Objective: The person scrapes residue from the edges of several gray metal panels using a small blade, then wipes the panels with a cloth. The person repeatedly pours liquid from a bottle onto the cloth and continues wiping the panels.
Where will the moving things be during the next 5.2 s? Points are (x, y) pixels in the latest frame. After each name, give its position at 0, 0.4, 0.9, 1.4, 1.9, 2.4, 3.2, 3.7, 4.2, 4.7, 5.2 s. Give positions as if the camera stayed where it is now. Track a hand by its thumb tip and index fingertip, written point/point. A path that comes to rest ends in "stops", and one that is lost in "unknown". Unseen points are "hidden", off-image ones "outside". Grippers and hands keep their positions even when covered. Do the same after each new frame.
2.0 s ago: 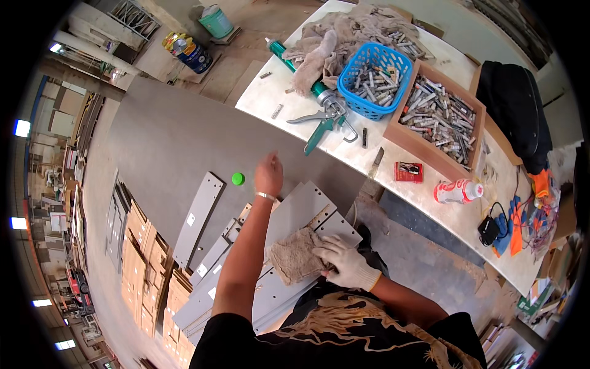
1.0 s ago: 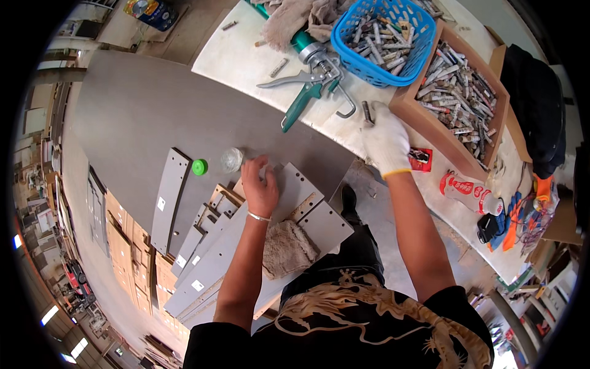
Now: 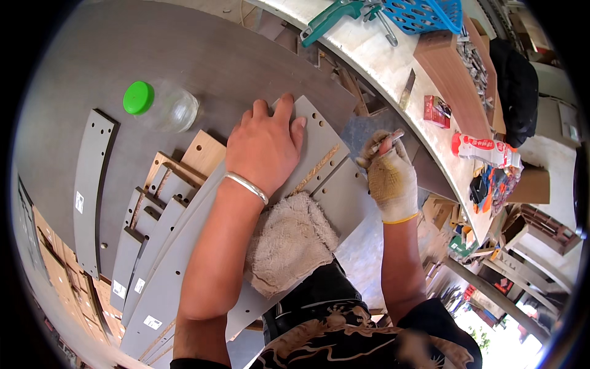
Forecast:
dark wax crayon stick: (389, 139) (372, 147) (365, 149) (380, 148) (369, 151) (367, 147) (368, 143) (367, 146) (365, 155) (383, 149) (364, 148)
gray panel with full-length groove: (194, 249) (194, 249) (194, 249) (194, 249) (194, 249) (194, 249) (194, 249) (194, 249) (192, 239) (196, 233) (197, 231)
left hand: (296, 119)/(287, 98) (295, 122)/(283, 100) (295, 114)/(284, 100) (297, 116)/(283, 103) (298, 115)/(283, 100) (298, 117)/(286, 101) (298, 117)/(286, 101) (299, 116)/(285, 103) (296, 105)/(285, 97) (300, 110)/(285, 103) (300, 110)/(286, 106)
right hand: (387, 141)/(376, 134) (362, 151)/(360, 141) (360, 158)/(355, 145) (369, 149)/(364, 144) (359, 153)/(352, 150) (364, 152)/(356, 149) (359, 150)/(355, 147) (361, 151)/(355, 149) (364, 159)/(352, 158) (374, 143)/(364, 145) (361, 149)/(361, 142)

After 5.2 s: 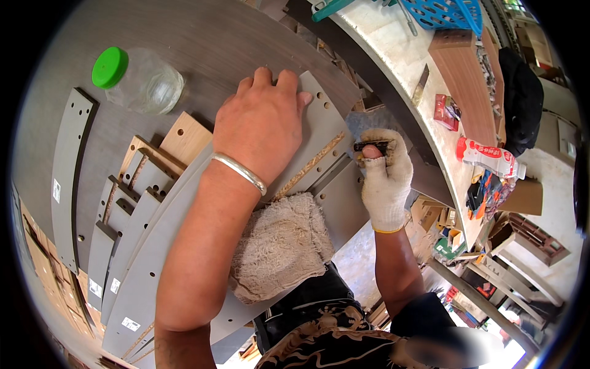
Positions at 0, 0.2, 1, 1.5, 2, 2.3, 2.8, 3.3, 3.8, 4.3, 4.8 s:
dark wax crayon stick: (371, 145) (366, 145) (371, 141) (374, 141) (375, 138) (374, 138) (378, 139) (389, 145) (381, 210) (374, 215) (416, 65)
gray panel with full-length groove: (172, 232) (174, 232) (172, 232) (171, 227) (166, 228) (164, 229) (169, 228) (179, 223) (203, 270) stops
left hand: (300, 95)/(284, 89) (300, 94)/(284, 88) (301, 95)/(283, 89) (302, 96)/(284, 91) (306, 98)/(290, 92) (307, 96)/(293, 91) (303, 95)/(287, 90) (294, 95)/(281, 82) (315, 135)/(339, 119) (325, 147)/(319, 145) (320, 143)/(315, 143)
right hand: (366, 145)/(366, 137) (365, 151)/(363, 136) (365, 144)/(359, 134) (371, 148)/(363, 143) (365, 142)/(365, 138) (368, 145)/(366, 140) (368, 147)/(366, 140) (383, 145)/(373, 141) (385, 206)/(372, 203) (375, 211)/(366, 205) (423, 89)/(409, 77)

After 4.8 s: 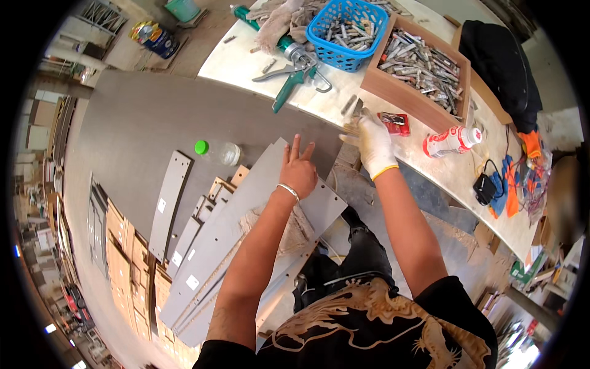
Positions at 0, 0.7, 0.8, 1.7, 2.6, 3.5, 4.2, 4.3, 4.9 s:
small metal blade: (357, 109) (346, 113) (333, 123) (312, 175) (312, 175) (321, 173) stops
left hand: (312, 174)/(310, 174) (287, 190)/(284, 188) (270, 207)/(266, 204) (264, 219)/(245, 209) (263, 218)/(243, 208) unknown
right hand: (356, 118)/(352, 113) (348, 125)/(355, 116) (346, 133)/(348, 128) (321, 166)/(320, 166) (322, 167)/(323, 166) (331, 166)/(322, 166) (334, 164)/(329, 166) stops

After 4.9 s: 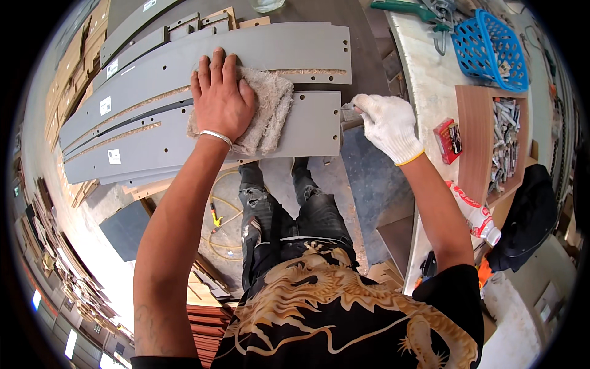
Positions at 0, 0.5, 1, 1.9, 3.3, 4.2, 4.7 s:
small metal blade: (348, 106) (348, 105) (344, 104) (336, 107) (334, 117) (332, 136) (332, 165)
right hand: (361, 108)/(360, 106) (361, 109)/(359, 106) (356, 107)/(355, 105) (349, 111)/(350, 110) (345, 122)/(347, 120) (346, 138)/(346, 139) (345, 164)/(346, 162)

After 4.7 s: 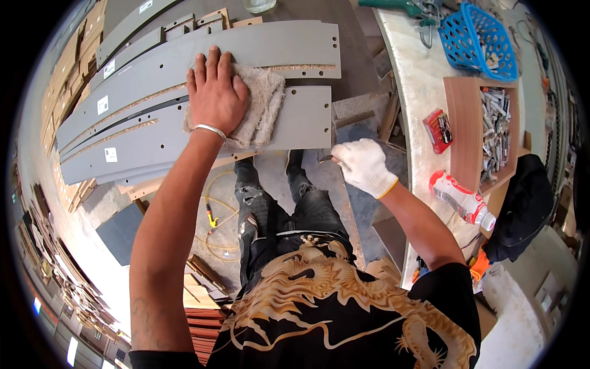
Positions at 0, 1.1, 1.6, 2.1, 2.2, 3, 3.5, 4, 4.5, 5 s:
small metal blade: (325, 159) (330, 94) (327, 124) (333, 149) (330, 142) (335, 142) (342, 144) (323, 140) (304, 139) (250, 147)
left hand: (235, 77)/(227, 52) (239, 77)/(229, 52) (237, 76)/(228, 50) (237, 75)/(229, 51) (237, 74)/(229, 50) (236, 55)/(237, 37) (243, 57)/(242, 40) (240, 56)/(240, 40) (240, 55)/(241, 39) (246, 57)/(243, 42)
right hand: (339, 158)/(340, 156) (341, 101)/(342, 98) (340, 129)/(341, 127) (335, 159)/(339, 158) (330, 151)/(335, 152) (332, 151)/(336, 154) (339, 150)/(345, 150) (322, 148)/(327, 152) (304, 148)/(309, 153) (244, 153)/(252, 156)

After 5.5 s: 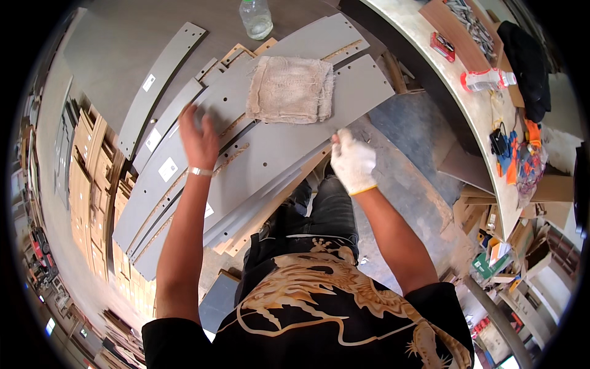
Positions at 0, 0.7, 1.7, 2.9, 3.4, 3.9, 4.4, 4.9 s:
small metal blade: (335, 132) (285, 159) (272, 168) (336, 124) (264, 171) (243, 186) (204, 222) (231, 202)
left hand: (206, 116)/(195, 105) (163, 208)/(148, 195) (163, 206)/(147, 194) (162, 210)/(147, 197) (165, 202)/(150, 191) (167, 200)/(150, 189) (171, 198)/(154, 187) (180, 216)/(165, 191)
right hand: (335, 140)/(341, 138) (285, 166)/(294, 166) (275, 177)/(283, 173) (338, 131)/(346, 131) (268, 180)/(276, 178) (246, 194)/(256, 192) (210, 231)/(216, 227) (231, 207)/(241, 203)

